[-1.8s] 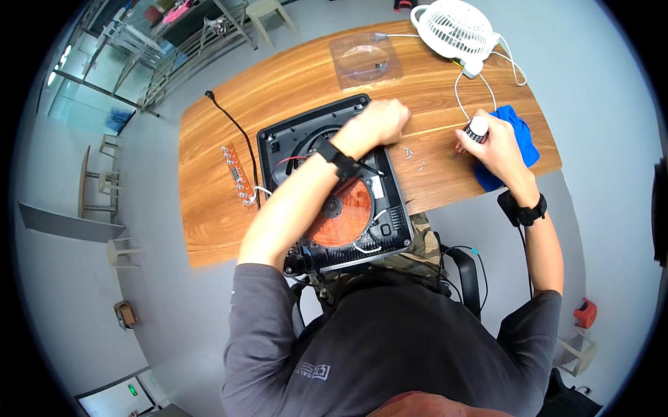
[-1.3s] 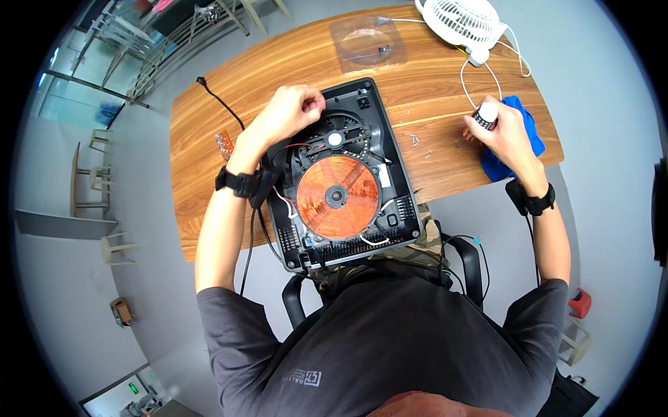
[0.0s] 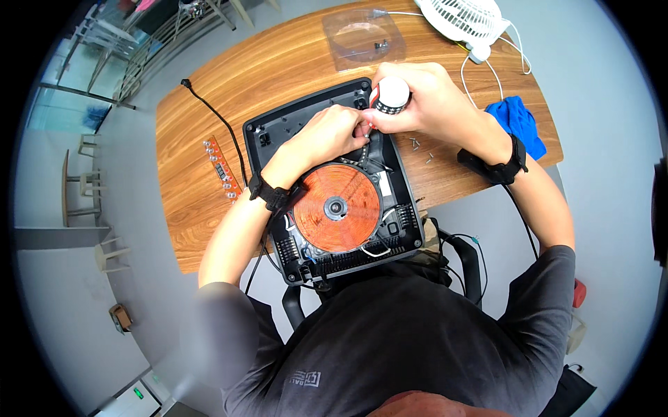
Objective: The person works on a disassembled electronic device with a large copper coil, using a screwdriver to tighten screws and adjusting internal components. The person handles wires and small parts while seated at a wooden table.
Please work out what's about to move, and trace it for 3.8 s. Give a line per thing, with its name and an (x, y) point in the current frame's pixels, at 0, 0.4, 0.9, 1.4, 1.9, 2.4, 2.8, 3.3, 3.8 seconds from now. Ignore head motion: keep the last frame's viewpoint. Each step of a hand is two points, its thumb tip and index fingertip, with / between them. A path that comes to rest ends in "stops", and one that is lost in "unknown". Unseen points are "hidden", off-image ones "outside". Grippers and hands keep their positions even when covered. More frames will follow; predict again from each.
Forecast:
red and white screwdriver: (388, 102) (388, 99) (385, 100) (374, 86) (373, 86) (367, 89) (363, 90) (362, 83) (368, 86)
left hand: (363, 140)/(357, 133) (366, 138)/(358, 131) (365, 138)/(357, 132) (365, 130)/(364, 121) (362, 129)/(360, 124) (364, 129)/(362, 124) (359, 130)/(361, 117) (373, 118)/(356, 107) (370, 114)/(362, 95)
right hand: (364, 120)/(383, 96) (367, 115)/(382, 95) (363, 116)/(379, 96) (353, 108)/(371, 80) (351, 101)/(366, 75) (345, 109)/(363, 83) (345, 106)/(360, 80) (360, 100)/(364, 71) (357, 104)/(372, 75)

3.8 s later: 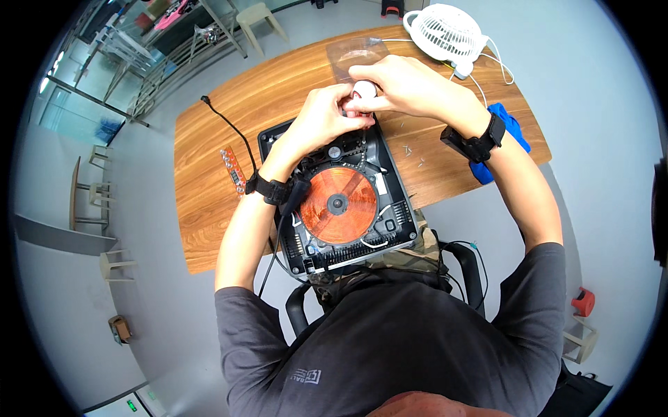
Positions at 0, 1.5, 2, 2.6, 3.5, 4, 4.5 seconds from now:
right hand: (354, 109)/(365, 87) (357, 112)/(358, 91) (356, 106)/(359, 86) (351, 112)/(352, 93) (354, 103)/(357, 89) stops

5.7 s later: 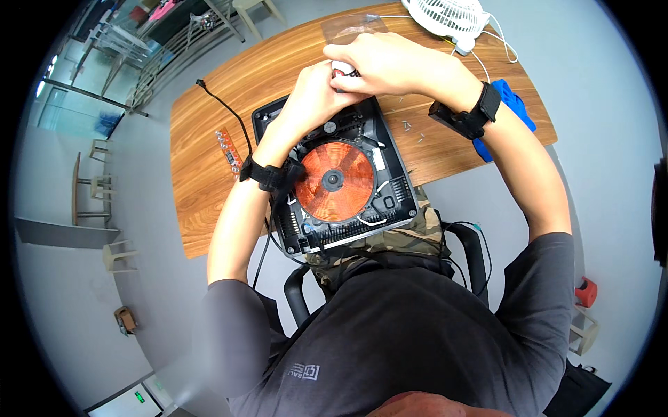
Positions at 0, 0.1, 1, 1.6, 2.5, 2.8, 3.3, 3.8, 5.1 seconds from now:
red and white screwdriver: (343, 74) (343, 72) (353, 73) (458, 71) (460, 85) (462, 86) (444, 76) (358, 69) (321, 63)
small silver screw: hidden hidden hidden (397, 111) hidden hidden (388, 114) (346, 123) (334, 115)
left hand: (364, 96)/(354, 79) (361, 97)/(352, 81) (362, 101)/(353, 89) (386, 100)/(388, 95) (403, 127)/(403, 122) (409, 120)/(407, 117) (386, 115)/(387, 111) (343, 121)/(342, 121) (336, 116)/(322, 113)
right hand: (341, 77)/(348, 64) (338, 76)/(344, 61) (345, 88)/(360, 69) (444, 75)/(452, 67) (449, 89)/(458, 87) (450, 89)/(460, 85) (431, 83)/(443, 76) (343, 88)/(353, 62) (309, 74)/(319, 58)

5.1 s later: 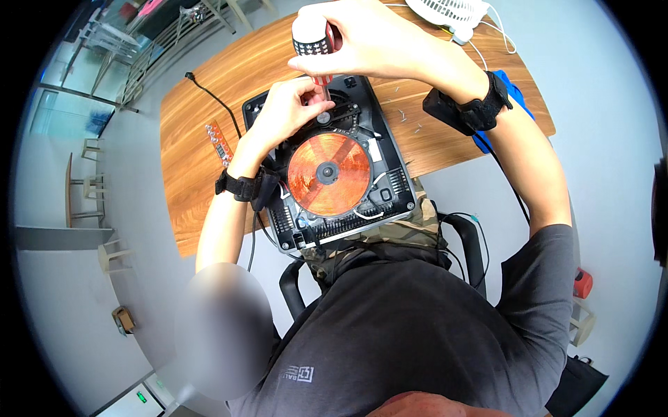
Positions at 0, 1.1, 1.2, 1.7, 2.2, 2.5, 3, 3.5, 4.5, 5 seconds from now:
red and white screwdriver: (316, 50) (258, 87) (255, 82) (265, 85) (268, 89) (268, 87) (266, 88) (266, 92) (265, 92) (266, 87)
small silver screw: (329, 105) (300, 124) (297, 121) hidden hidden hidden hidden hidden hidden hidden
left hand: (330, 106)/(316, 103) (296, 125)/(291, 122) (294, 122)/(288, 119) (294, 127)/(290, 123) (296, 128)/(295, 124) (294, 127)/(295, 123) (292, 130)/(292, 125) (293, 128)/(295, 123) (293, 127)/(295, 123) (285, 124)/(280, 113)
right hand: (303, 62)/(314, 45) (248, 98)/(261, 81) (244, 94)/(259, 77) (252, 107)/(266, 83) (253, 112)/(269, 86) (253, 109)/(270, 81) (252, 110)/(269, 84) (255, 112)/(263, 90) (254, 112)/(264, 91) (250, 109)/(268, 87)

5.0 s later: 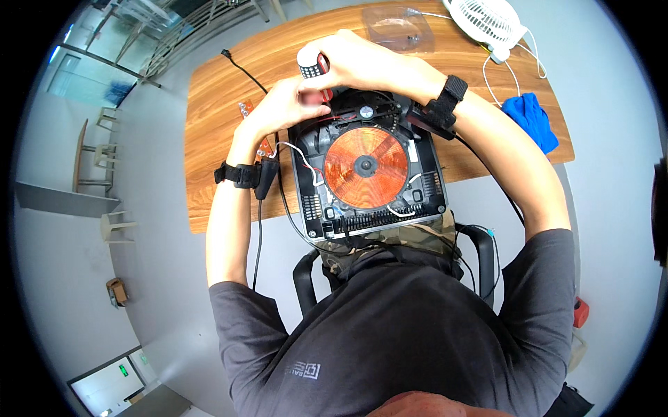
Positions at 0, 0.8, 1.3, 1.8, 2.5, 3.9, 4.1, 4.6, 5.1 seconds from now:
left hand: (326, 112)/(321, 101) (333, 90)/(324, 80) (329, 91)/(321, 84) (333, 95)/(325, 87) (337, 95)/(325, 79) (332, 98)/(321, 87) (339, 93)/(328, 77) (339, 99)/(327, 80) (333, 98)/(323, 90)
right hand: (299, 90)/(318, 72) (296, 77)/(317, 58) (300, 76)/(312, 61) (309, 72)/(327, 58) (302, 82)/(317, 61) (316, 69)/(322, 59) (304, 76)/(318, 62) (303, 75)/(322, 61) (305, 72)/(324, 58)

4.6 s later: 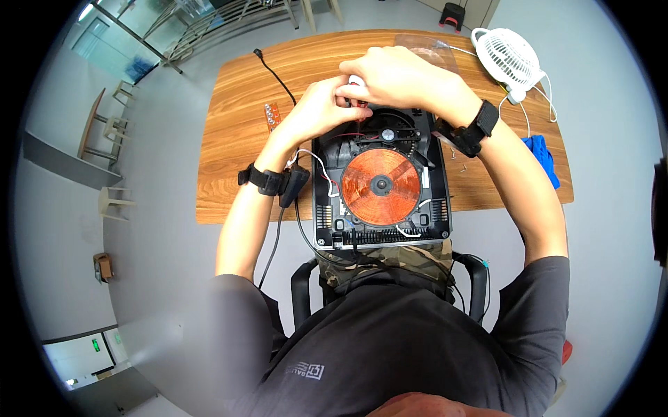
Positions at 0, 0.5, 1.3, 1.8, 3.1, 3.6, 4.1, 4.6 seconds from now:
red and white screwdriver: (358, 93) (354, 91) (360, 91) (355, 94) (352, 97) (356, 95) (355, 95) (359, 71)
left hand: (367, 119)/(358, 98) (362, 117)/(353, 107) (361, 111)/(356, 98) (363, 115)/(350, 99) (359, 119)/(352, 103) (358, 120)/(355, 101) (361, 119)/(359, 92) (362, 91)/(359, 77)
right hand: (340, 90)/(358, 80) (342, 89)/(360, 78) (349, 92)/(358, 78) (342, 99)/(353, 85) (339, 101)/(355, 88) (343, 106)/(357, 84) (346, 105)/(358, 88) (341, 74)/(359, 62)

